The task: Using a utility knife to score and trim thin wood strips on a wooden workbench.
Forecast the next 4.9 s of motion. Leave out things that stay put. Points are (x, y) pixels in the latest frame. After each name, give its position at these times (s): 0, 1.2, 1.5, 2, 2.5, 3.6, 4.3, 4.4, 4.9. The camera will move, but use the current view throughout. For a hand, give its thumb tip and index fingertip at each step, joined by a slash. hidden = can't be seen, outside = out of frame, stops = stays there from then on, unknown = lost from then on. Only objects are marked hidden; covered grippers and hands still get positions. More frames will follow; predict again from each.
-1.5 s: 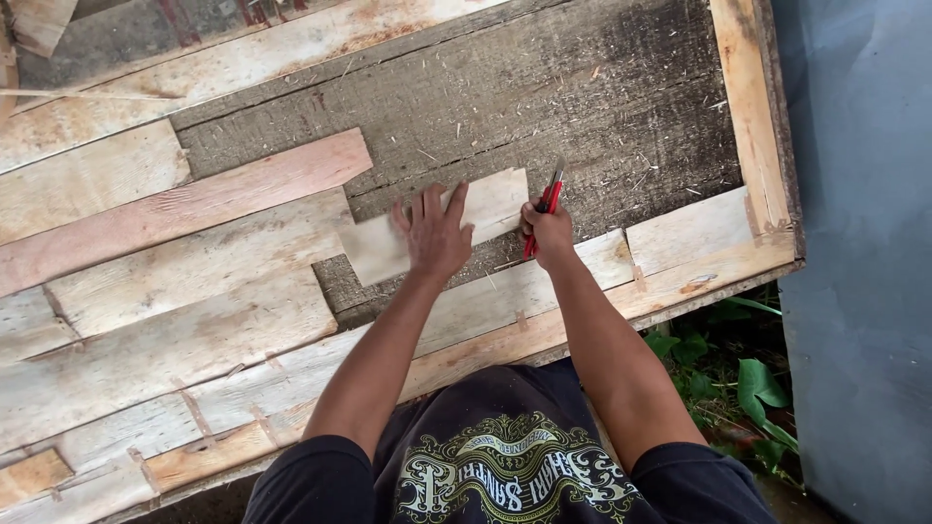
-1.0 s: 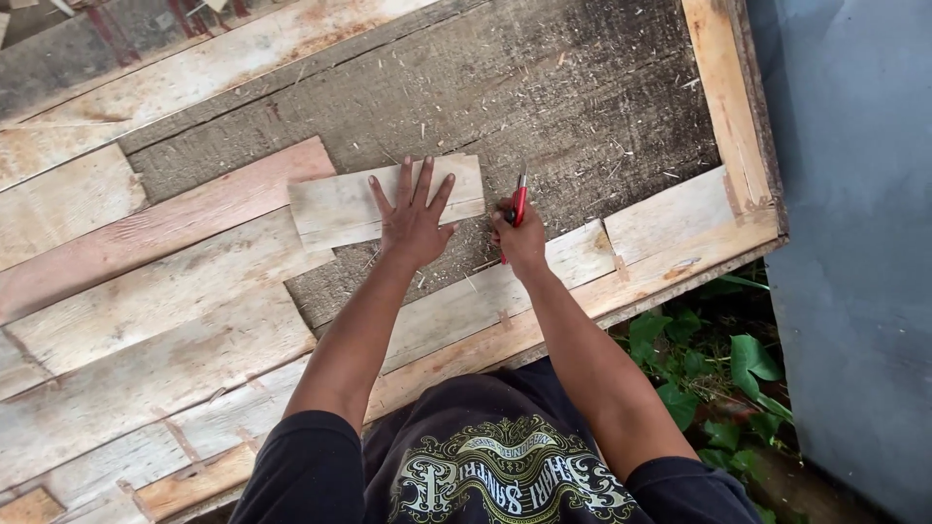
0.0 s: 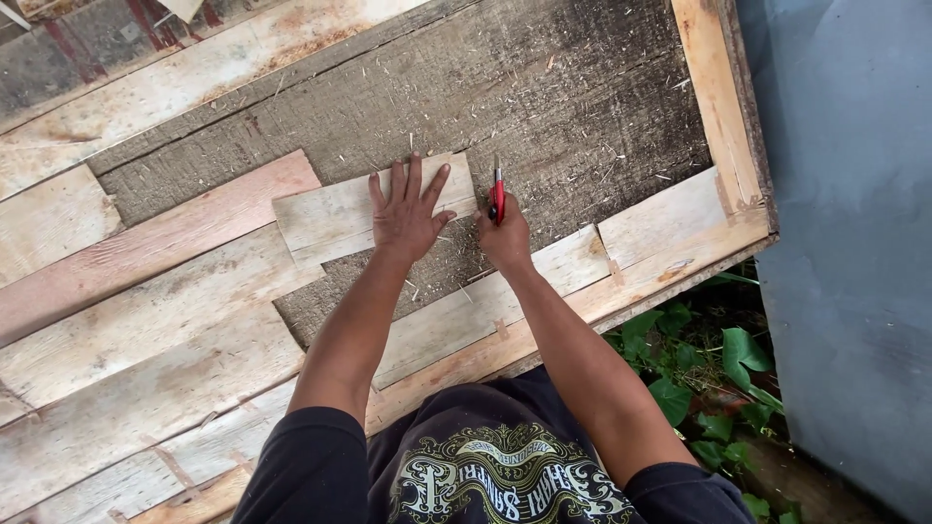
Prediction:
red utility knife: (497, 196) (456, 179) (460, 190) (465, 216) (470, 239) (461, 176) (460, 177) (461, 176) (466, 198)
right hand: (478, 211)/(488, 195) (451, 200)/(463, 202) (454, 214)/(465, 214) (465, 240)/(474, 241) (464, 261)/(478, 256) (456, 199)/(467, 200) (459, 200)/(469, 202) (457, 204)/(468, 203) (463, 221)/(474, 220)

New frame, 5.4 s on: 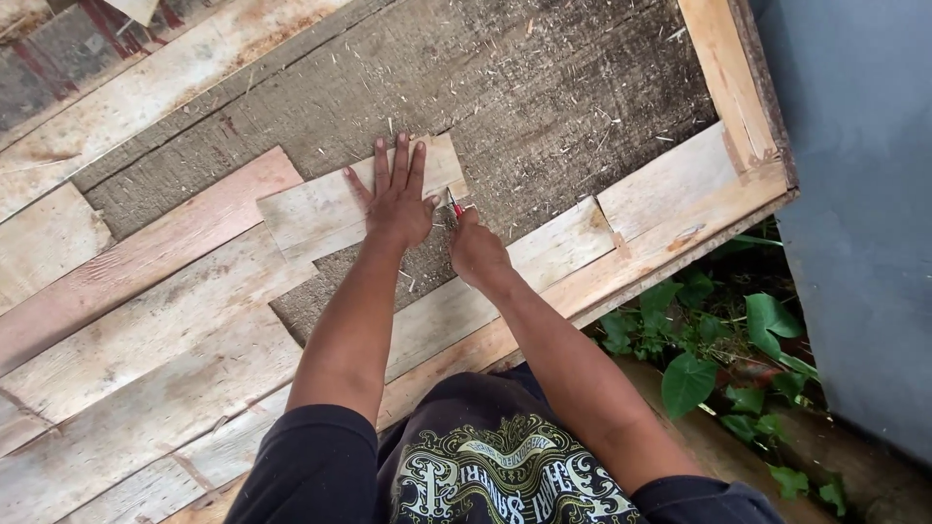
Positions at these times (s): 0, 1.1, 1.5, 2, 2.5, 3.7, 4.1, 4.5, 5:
red utility knife: (456, 210) (443, 161) (451, 185) (458, 214) (465, 230) (451, 193) (479, 212) (476, 152) (473, 183)
right hand: (456, 234)/(469, 228) (438, 183)/(453, 180) (446, 209)/(459, 208) (456, 238)/(467, 235) (461, 248)/(471, 248) (448, 216)/(460, 214) (462, 231)/(480, 226) (452, 168)/(469, 166) (454, 200)/(474, 196)

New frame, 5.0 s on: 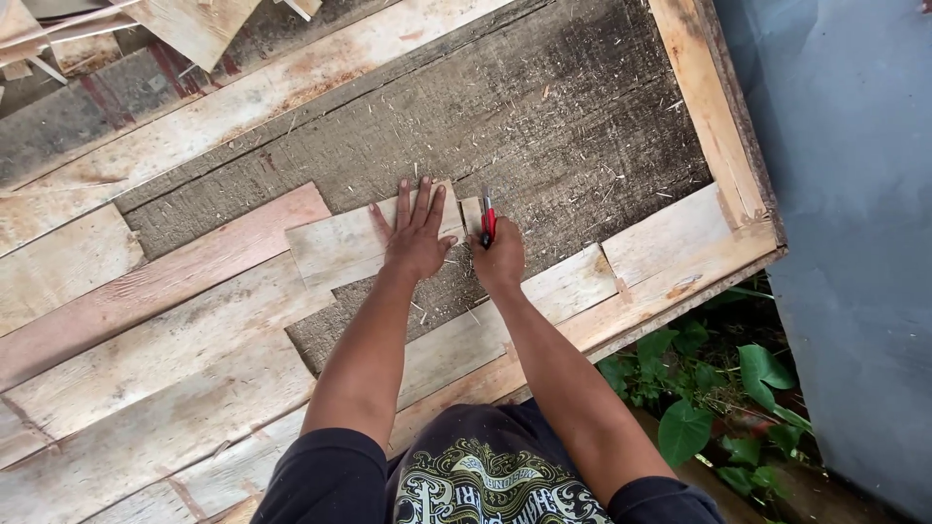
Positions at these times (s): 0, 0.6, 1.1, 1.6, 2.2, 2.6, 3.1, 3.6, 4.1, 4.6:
red utility knife: (488, 223) (483, 221) (483, 225) (439, 104) (465, 149) (483, 215) (460, 206) (321, 142) stops
short pale wood veneer strip: (374, 234) (374, 235) (374, 234) (374, 231) (379, 236) (373, 232) (357, 226) (216, 181) stops
small wood veneer offcut: (472, 215) (469, 214) (465, 217) (417, 81) hidden hidden hidden hidden hidden hidden
left hand: (456, 238)/(440, 191) (456, 237)/(440, 190) (456, 238)/(442, 190) (451, 231)/(440, 184) (447, 227)/(440, 184) (295, 252)/(277, 233) (269, 262)/(262, 246) (126, 243)/(115, 225) (102, 233)/(113, 218) (171, 222)/(128, 206)
right hand: (469, 237)/(488, 234) (467, 239)/(488, 229) (459, 237)/(479, 229) (405, 100)/(428, 99) (442, 151)/(457, 149) (462, 223)/(479, 222) (440, 214)/(449, 207) (305, 152)/(308, 138) stops

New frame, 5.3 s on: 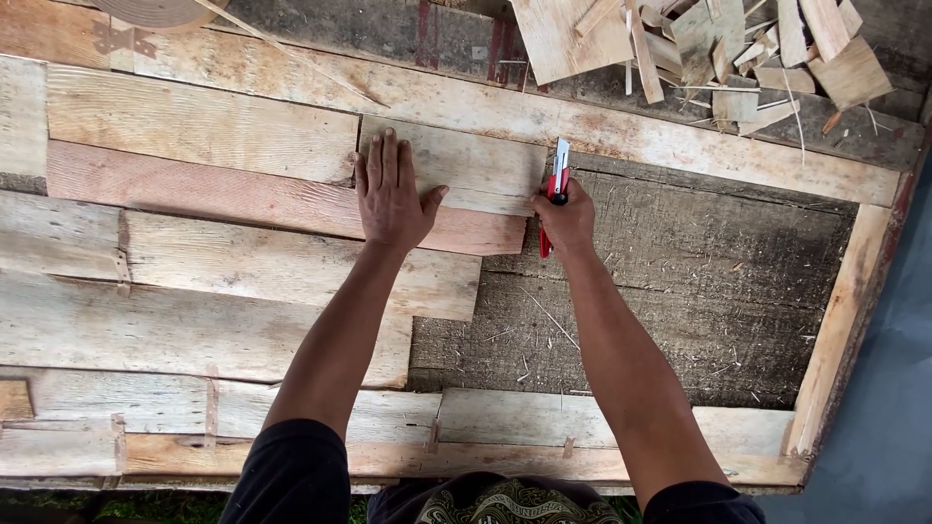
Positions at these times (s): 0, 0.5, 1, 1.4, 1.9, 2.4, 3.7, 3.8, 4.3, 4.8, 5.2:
red utility knife: (555, 192) (552, 194) (551, 194) (546, 187) (546, 184) (550, 184) (553, 189) (553, 190) (552, 193) (490, 195) (425, 199)
left hand: (446, 185)/(406, 141) (438, 181)/(418, 138) (449, 193)/(427, 143) (453, 192)/(437, 162) (456, 196)/(440, 165) (456, 195)/(440, 171) (339, 178)/(347, 133) (347, 174)/(365, 135) (378, 178)/(394, 144) stops
right hand: (534, 200)/(543, 189) (534, 198)/(543, 189) (532, 197)/(544, 192) (520, 201)/(545, 195) (520, 201)/(546, 192) (521, 201)/(548, 195) (525, 202)/(552, 196) (526, 202)/(552, 196) (526, 202)/(550, 198) (482, 197)/(480, 179) (406, 202)/(398, 187)

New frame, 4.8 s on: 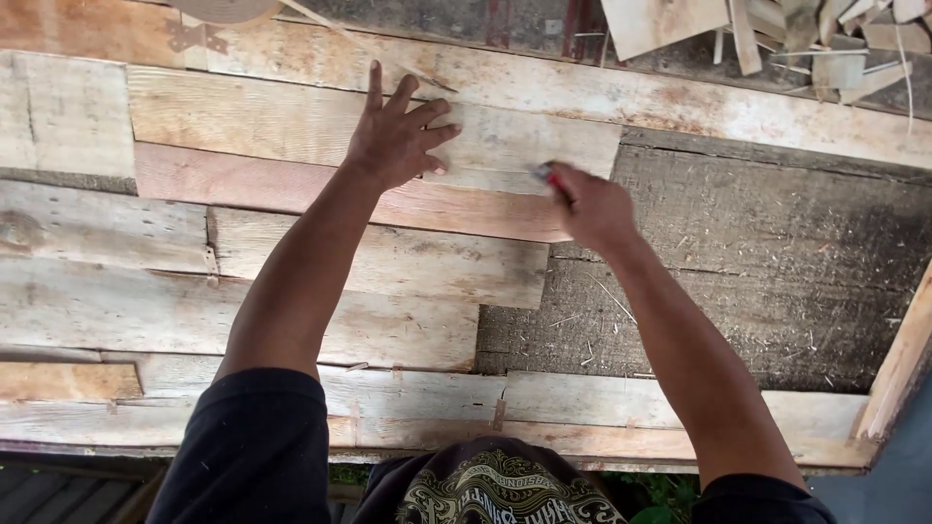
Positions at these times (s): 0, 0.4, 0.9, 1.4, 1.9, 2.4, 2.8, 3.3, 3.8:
red utility knife: (556, 182) (488, 187) (488, 185) (485, 185) (484, 179) (490, 180) (496, 180) (508, 184) (526, 189)
right hand: (549, 185)/(546, 165) (468, 190)/(461, 176) (467, 189)/(451, 170) (466, 190)/(450, 169) (462, 190)/(437, 162) (472, 189)/(451, 165) (479, 191)/(457, 168) (491, 192)/(472, 173) (505, 196)/(486, 173)

